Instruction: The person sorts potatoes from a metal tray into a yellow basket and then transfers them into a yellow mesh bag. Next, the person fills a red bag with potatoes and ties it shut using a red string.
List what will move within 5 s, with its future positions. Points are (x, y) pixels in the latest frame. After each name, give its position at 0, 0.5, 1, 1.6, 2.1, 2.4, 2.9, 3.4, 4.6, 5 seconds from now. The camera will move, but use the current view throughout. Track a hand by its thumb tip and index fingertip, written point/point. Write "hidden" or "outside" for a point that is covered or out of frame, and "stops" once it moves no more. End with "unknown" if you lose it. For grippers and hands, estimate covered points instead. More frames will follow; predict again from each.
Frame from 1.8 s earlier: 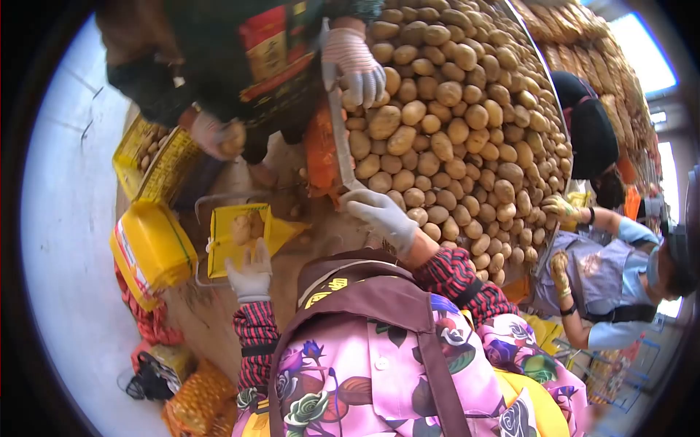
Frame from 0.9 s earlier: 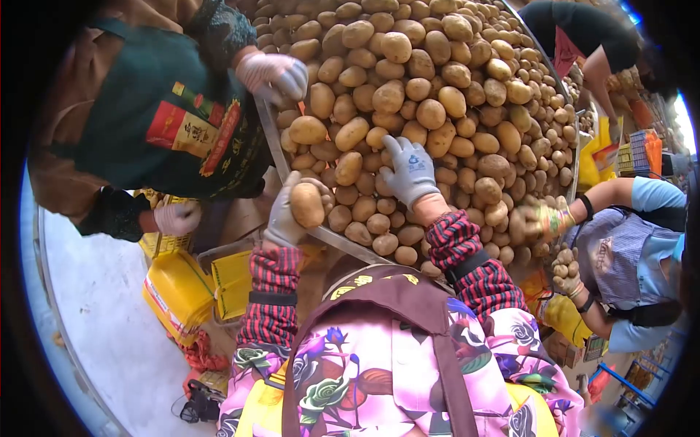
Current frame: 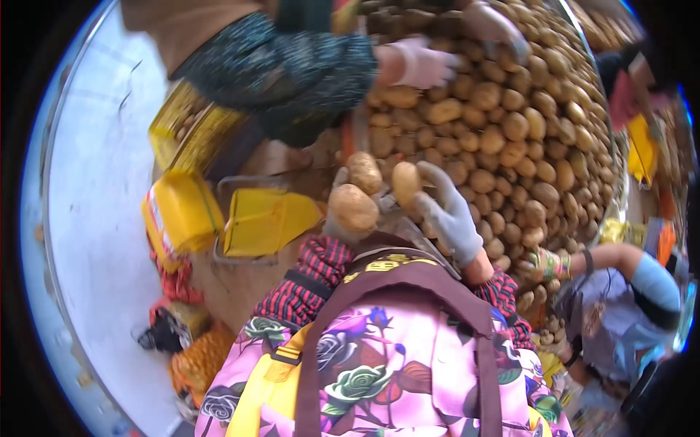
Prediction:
tan oval potato: (353, 208) (256, 226) hidden hidden hidden hidden hidden hidden hidden hidden
round tan potato: hidden hidden hidden (444, 193) (449, 198) (451, 206) (454, 190) (446, 196) (275, 246) hidden
pale oval potato: hidden hidden (502, 138) (508, 138) (486, 174) (473, 178) (468, 154) (455, 157) (261, 223) hidden
brown oval potato: hidden hidden hidden hidden hidden hidden hidden (489, 137) (291, 226) hidden
small pale potato: hidden hidden hidden hidden hidden hidden hidden hidden (448, 208) (386, 217)
left hand: (337, 168)/(378, 162) (247, 225)/(260, 216) (440, 166)/(449, 174) (443, 161)/(460, 172) (463, 163)/(476, 167) (459, 158)/(480, 175) (445, 132)/(480, 146) (434, 145)/(469, 157) (251, 229)/(279, 212) (354, 221)/(358, 198)
right hand: (424, 195)/(425, 171) (416, 219)/(420, 201) (513, 153)/(528, 133) (497, 161)/(508, 140) (492, 185)/(500, 157) (508, 160)/(520, 139) (492, 150)/(513, 131) (486, 151)/(506, 133) (462, 199)/(449, 188) (410, 190)/(381, 198)

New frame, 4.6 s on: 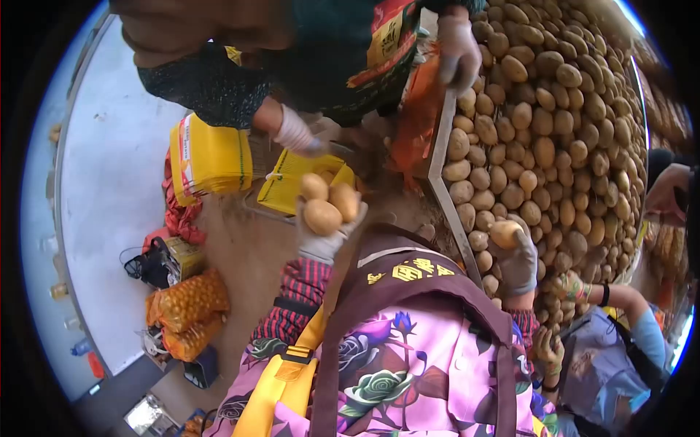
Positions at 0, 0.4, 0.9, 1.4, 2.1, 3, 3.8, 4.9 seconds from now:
small pale potato: (505, 234) (463, 227) (465, 258) (430, 229) (512, 240) (541, 227) (526, 231) (418, 244)
tan oval potato: hidden hidden hidden hidden (531, 224) (551, 206) (536, 203) (425, 209)
smooth yellowish potato: hidden hidden hidden hidden (585, 227) (553, 236) (542, 231) (453, 236)
long rough potato: hidden hidden hidden hidden hidden hidden (613, 213) (552, 218)
left hand: (300, 192)/(335, 182) (434, 223)/(440, 200) (455, 247)/(464, 241) (434, 200)/(449, 212) (533, 200)/(537, 220) (549, 203)/(556, 213) (537, 246)/(542, 209) (399, 196)/(437, 207)
right hand: (522, 231)/(511, 215) (492, 210)/(462, 207) (488, 242)/(466, 244) (523, 218)/(544, 210) (563, 217)/(575, 212) (568, 253)/(587, 241) (624, 200)/(617, 192) (565, 232)/(556, 204)

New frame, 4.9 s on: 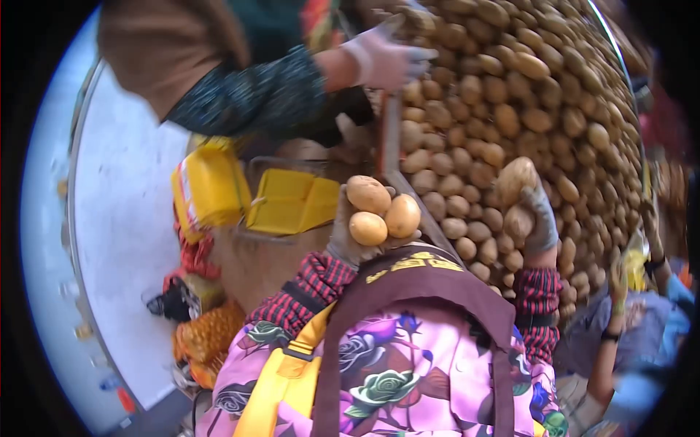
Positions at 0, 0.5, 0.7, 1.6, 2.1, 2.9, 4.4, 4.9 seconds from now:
small pale potato: (367, 228) (263, 228) hidden hidden hidden hidden hidden hidden
long rough potato: (514, 180) (273, 205) hidden hidden hidden hidden hidden hidden
smooth orange-tan potato: hidden hidden hidden (507, 150) (525, 163) (480, 158) (272, 222) (292, 191)
mottled tan potato: hidden hidden hidden hidden (579, 142) (498, 131) (263, 199) hidden
pale spotted potato: hidden hidden hidden hidden hidden (522, 163) (290, 199) (313, 184)
left hand: (340, 187)/(381, 190) (254, 225)/(275, 219) (284, 204)/(302, 203) (526, 145)/(521, 124) (534, 134)/(552, 147) (467, 111)/(509, 117) (299, 210)/(285, 188) (282, 193)/(304, 182)
right hand: (530, 193)/(520, 165) (282, 200)/(288, 186) (394, 186)/(401, 163) (587, 152)/(599, 142) (581, 147)/(587, 131) (558, 125)/(568, 103) (298, 217)/(286, 188) (319, 185)/(322, 169)

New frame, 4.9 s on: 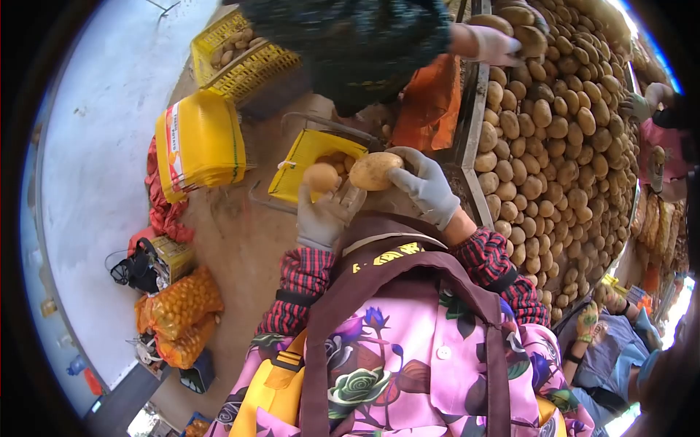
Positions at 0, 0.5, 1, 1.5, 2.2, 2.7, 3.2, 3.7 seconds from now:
pale spotted potato: (375, 170) (392, 197) hidden hidden hidden hidden hidden hidden
round scuffed potato: hidden hidden hidden hidden (560, 224) (542, 249) (540, 219) (541, 237)
large scuffed potato: hidden hidden hidden hidden (593, 226) (560, 241) (553, 196) (559, 214)
left hand: (309, 179)/(339, 171) (367, 168)/(396, 183) (358, 170)/(374, 178) (573, 202)/(568, 212) (566, 205)/(570, 215) (561, 219)/(557, 246) (548, 178)/(554, 207) (554, 192)/(561, 223)
right hand: (389, 173)/(386, 155) (414, 198)/(411, 184) (546, 228)/(549, 224) (577, 212)/(587, 194) (598, 222)/(597, 215) (583, 234)/(587, 221) (566, 241)/(579, 236) (592, 254)/(583, 238)

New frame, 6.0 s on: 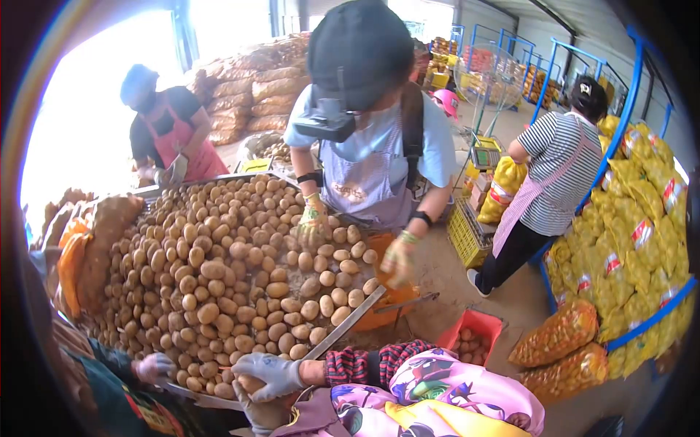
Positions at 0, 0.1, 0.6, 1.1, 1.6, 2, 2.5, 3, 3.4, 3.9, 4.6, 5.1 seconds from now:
large smooth potato: hidden hidden (265, 380) (256, 362) (264, 363) (249, 339) (241, 330) (243, 362) (267, 430) outside hidden hidden
long pale potato: hidden hidden hidden hidden hidden hidden (240, 309) (234, 338) (246, 412) outside hidden hidden
large oblong potato: (213, 271) (213, 271) (213, 271) (213, 271) (213, 271) (213, 271) (209, 272) (258, 308) (274, 365) outside (287, 418) (282, 423)
left hand: outside/(272, 434) (279, 412)/(273, 407) (182, 397)/(184, 382) (180, 396)/(184, 376) (244, 357)/(255, 347) (232, 331)/(244, 319) (225, 319)/(238, 308) (220, 351)/(231, 334) (230, 426)/(235, 403) outside (270, 433)/(277, 429) (290, 426)/(256, 417)
right hand: (254, 394)/(238, 372) (252, 389)/(237, 368) (248, 358)/(247, 356) (282, 320)/(278, 311) (284, 320)/(275, 309) (233, 260)/(229, 242) (208, 278)/(200, 259) (239, 291)/(236, 304) (249, 359)/(249, 370) outside outside/(262, 434) (265, 429)/(259, 423)

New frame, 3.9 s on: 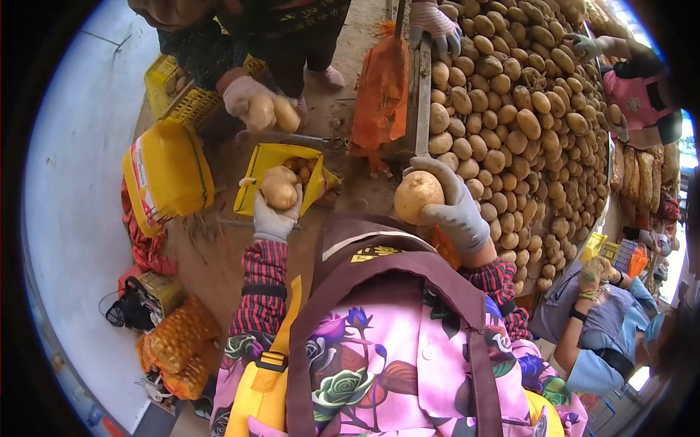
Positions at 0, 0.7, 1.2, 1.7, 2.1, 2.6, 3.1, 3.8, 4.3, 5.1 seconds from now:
large oblong potato: (419, 198) (452, 234) (433, 216) (294, 178) hidden hidden hidden hidden hidden hidden
smooth orange-tan potato: hidden hidden hidden hidden hidden (512, 171) (528, 174) (513, 179) (449, 197) hidden
pale speckled potato: hidden hidden hidden hidden hidden hidden (554, 166) (528, 166) (467, 164) hidden
large brown potato: hidden hidden hidden hidden hidden hidden (578, 149) (571, 192) (494, 185) (384, 181)
left hand: (260, 183)/(277, 178) (436, 209)/(435, 214) (449, 242)/(454, 188) (290, 180)/(302, 176) (497, 157)/(497, 158) (510, 145)/(522, 161) (537, 149)/(543, 162) (522, 141)/(535, 167) (451, 139)/(494, 161) (302, 179)/(329, 175)
right hand: (425, 214)/(415, 163) (454, 251)/(446, 205) (449, 207)/(452, 196) (519, 195)/(520, 190) (524, 127)/(538, 116) (547, 139)/(561, 127) (560, 168)/(559, 162) (579, 205)/(568, 182) (512, 202)/(510, 173) (390, 186)/(389, 149)

